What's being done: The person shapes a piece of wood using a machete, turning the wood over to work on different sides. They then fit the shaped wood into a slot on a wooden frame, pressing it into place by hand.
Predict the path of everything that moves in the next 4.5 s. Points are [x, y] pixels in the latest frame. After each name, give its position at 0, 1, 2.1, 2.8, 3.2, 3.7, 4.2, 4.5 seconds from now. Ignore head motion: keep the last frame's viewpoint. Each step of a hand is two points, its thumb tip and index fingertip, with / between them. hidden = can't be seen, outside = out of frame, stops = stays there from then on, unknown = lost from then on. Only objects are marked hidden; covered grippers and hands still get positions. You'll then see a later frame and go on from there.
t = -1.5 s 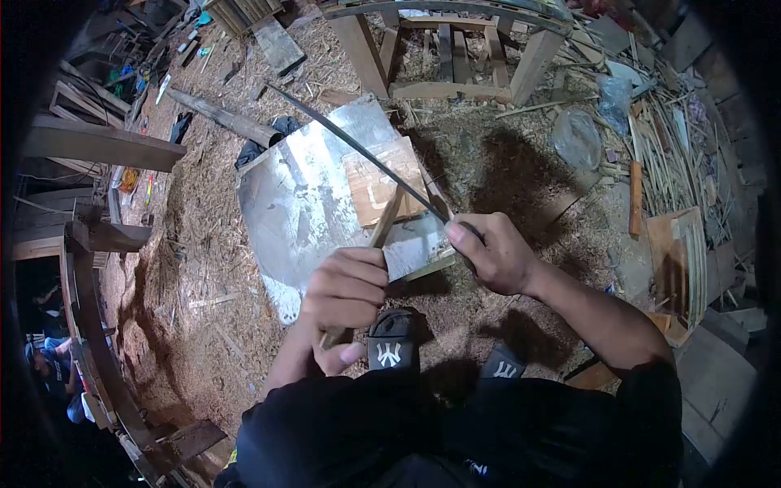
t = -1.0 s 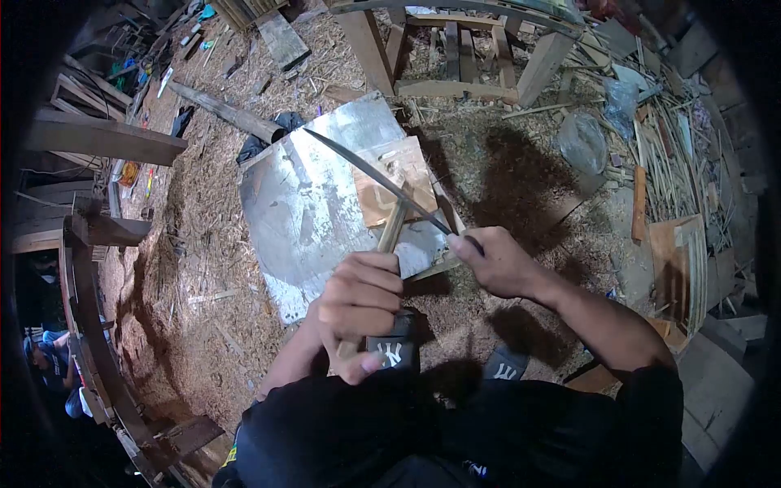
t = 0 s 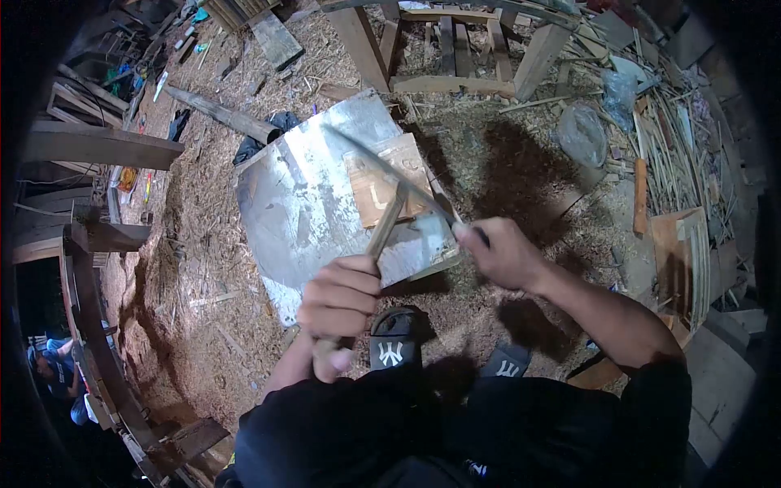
machete with black handle: [405, 181] [395, 193] [506, 173] [493, 187] stops
flat wooden strip: [370, 257] [346, 257] [326, 203] [383, 185] [398, 177] [398, 183] [389, 185] [383, 179]
left hand: [349, 355]/[347, 322] [308, 325]/[328, 316] [240, 221]/[263, 218] [284, 185]/[319, 175] [300, 179]/[325, 182] [300, 181]/[327, 189] [294, 186]/[318, 192] [291, 191]/[310, 180]
right hand: [457, 228]/[479, 254] [450, 234]/[479, 243] [519, 208]/[529, 203] [465, 175]/[456, 168] [487, 160]/[486, 176] [490, 160]/[487, 182] [482, 164]/[467, 166] [477, 161]/[466, 160]

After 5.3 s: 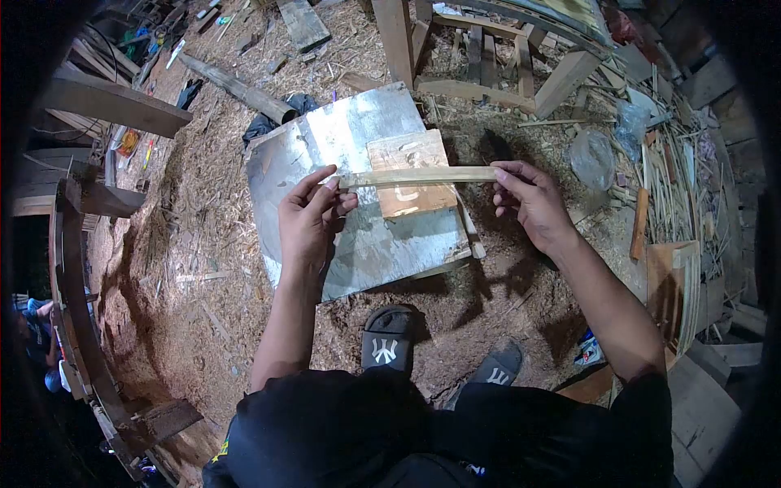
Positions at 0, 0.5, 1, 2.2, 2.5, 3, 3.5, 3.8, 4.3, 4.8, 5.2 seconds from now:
left hand: [332, 178]/[333, 168] [333, 177]/[336, 173] [322, 176]/[326, 166] [334, 173]/[341, 173] [333, 172]/[341, 174] [332, 172]/[342, 173] [325, 173]/[336, 168] [323, 174]/[335, 169] [320, 175]/[331, 166] [320, 175]/[329, 166] [312, 177]/[321, 165]
right hand: [501, 169]/[493, 166] [500, 164]/[496, 176] [503, 160]/[494, 168] [494, 166]/[482, 185] [495, 165]/[482, 181] [498, 166]/[487, 180] [504, 163]/[487, 174] [502, 168]/[484, 173] [501, 171]/[487, 170] stops

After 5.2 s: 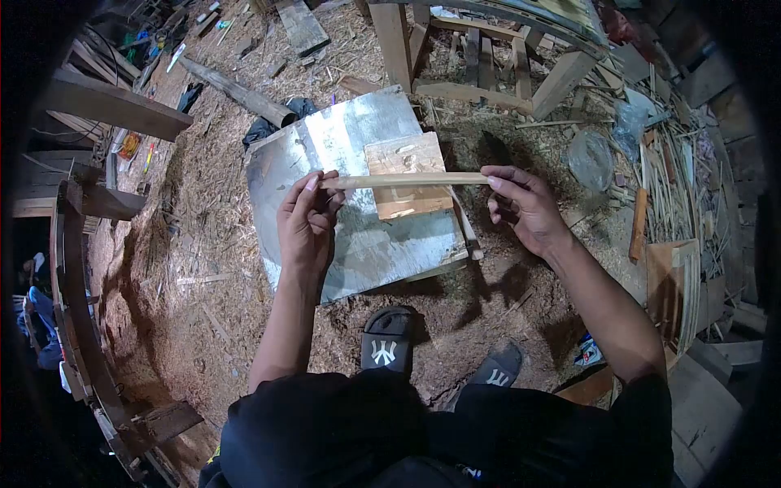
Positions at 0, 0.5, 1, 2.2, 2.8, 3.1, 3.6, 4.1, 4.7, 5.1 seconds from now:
machete with black handle: [514, 195] [514, 195] [514, 195] [514, 195] [514, 195] [514, 195] [514, 193] [515, 188] [478, 158] [441, 174]
flat wooden strip: [406, 179] [411, 178] [412, 180] [419, 111] [403, 124] [396, 117] [316, 161] [328, 210] [308, 202] [354, 192]
left hand: [311, 180]/[319, 168] [320, 181]/[317, 166] [320, 179]/[315, 162] [341, 144]/[346, 131] [385, 115]/[387, 104] [388, 123]/[393, 115] [329, 148]/[321, 133] [303, 204]/[304, 199] [260, 210]/[245, 176] [238, 278]/[322, 207]
right hand: [496, 176]/[485, 169] [495, 180]/[488, 170] [501, 175]/[490, 170] [388, 13]/[394, 20] [376, 28]/[370, 23] [393, 28]/[377, 20] [528, 217]/[540, 211] [529, 229]/[541, 221] [506, 213]/[505, 226] [487, 235]/[480, 206]

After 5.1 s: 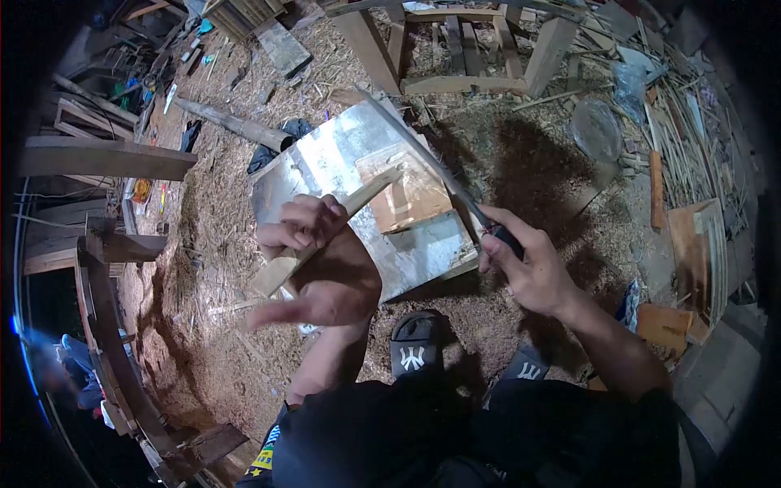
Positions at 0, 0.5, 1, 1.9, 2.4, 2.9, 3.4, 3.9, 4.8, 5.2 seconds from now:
machete with black handle: [442, 173] [434, 185] [428, 189] [417, 195] [421, 193] [436, 176] [444, 190] [444, 173] [432, 181] [416, 187]
flat wooden strip: [332, 222] [367, 237] [366, 244] [354, 239] [356, 234] [361, 231] [360, 235] [377, 224] [380, 231] [380, 230]
left hand: [238, 319]/[303, 243] [242, 316]/[332, 272] [274, 297]/[335, 277] [277, 237]/[317, 249] [275, 222]/[317, 252] [281, 219]/[313, 247] [284, 225]/[321, 250] [297, 224]/[340, 239] [297, 237]/[344, 267] [296, 232]/[338, 260]
right hand: [485, 237]/[477, 205] [488, 250]/[472, 210] [476, 252]/[461, 215] [468, 258]/[452, 217] [466, 258]/[455, 217] [474, 256]/[462, 212] [483, 248]/[469, 212] [492, 232]/[477, 192] [475, 242]/[460, 205] [470, 251]/[456, 212]

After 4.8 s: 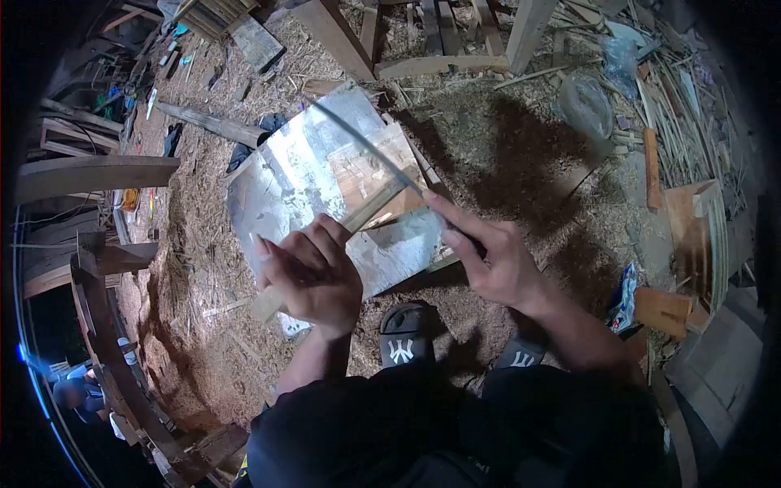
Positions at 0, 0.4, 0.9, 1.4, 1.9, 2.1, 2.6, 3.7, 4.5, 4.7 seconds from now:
machete with black handle: [398, 173] [380, 182] [368, 180] [397, 170] [403, 175] [379, 188] [385, 177] [403, 169] [386, 181] [398, 176]
flat wooden strip: [338, 235] [339, 234] [341, 237] [335, 243] [339, 243] [347, 251] [354, 258] [357, 258] [349, 251] [348, 250]
left hand: [252, 251]/[304, 276] [251, 244]/[298, 268] [258, 248]/[305, 274] [258, 254]/[309, 281] [258, 261]/[306, 286] [266, 282]/[316, 300] [306, 317]/[330, 310] [319, 327]/[335, 312] [273, 289]/[320, 304] [273, 293]/[319, 303]
right hand: [449, 237]/[430, 197] [444, 246]/[427, 205] [443, 256]/[425, 217] [446, 239]/[434, 200] [448, 243]/[433, 199] [449, 256]/[433, 217] [447, 243]/[434, 204] [457, 245]/[442, 203] [447, 245]/[432, 204] [454, 238]/[442, 194]

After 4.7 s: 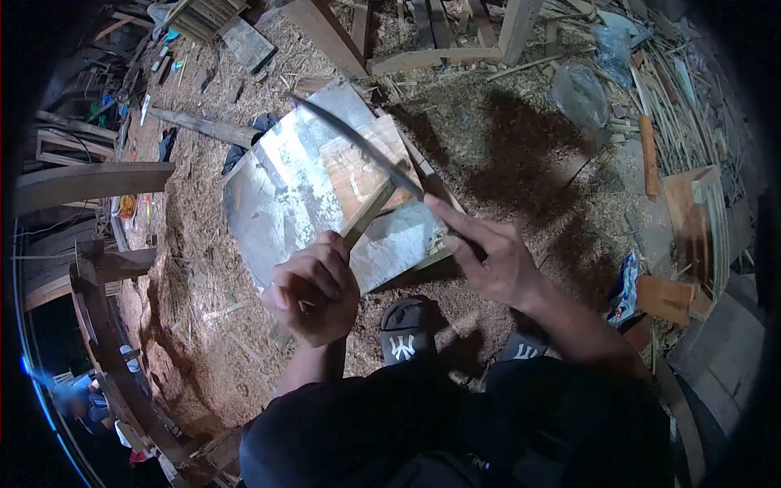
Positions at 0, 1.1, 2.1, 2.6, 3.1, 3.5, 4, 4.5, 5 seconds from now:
machete with black handle: [390, 168] [377, 177] [380, 171] [378, 165] [382, 162] [384, 162] [385, 162] [373, 180] [387, 165]
flat wooden strip: [342, 244] [325, 237] [312, 237] [323, 239] [322, 236] [321, 236] [320, 233] [323, 242] hidden
left hand: [266, 291]/[314, 300] [245, 298]/[303, 288] [226, 271]/[292, 289] [239, 286]/[311, 300] [235, 288]/[309, 298] [233, 283]/[305, 295] [232, 278]/[303, 292] [241, 274]/[304, 298] unknown
right hand: [451, 229]/[437, 185] [440, 239]/[425, 197] [437, 235]/[421, 191] [434, 231]/[418, 184] [435, 232]/[417, 192] [435, 231]/[420, 191] [439, 224]/[425, 176] [437, 237]/[419, 191] [439, 230]/[420, 188]

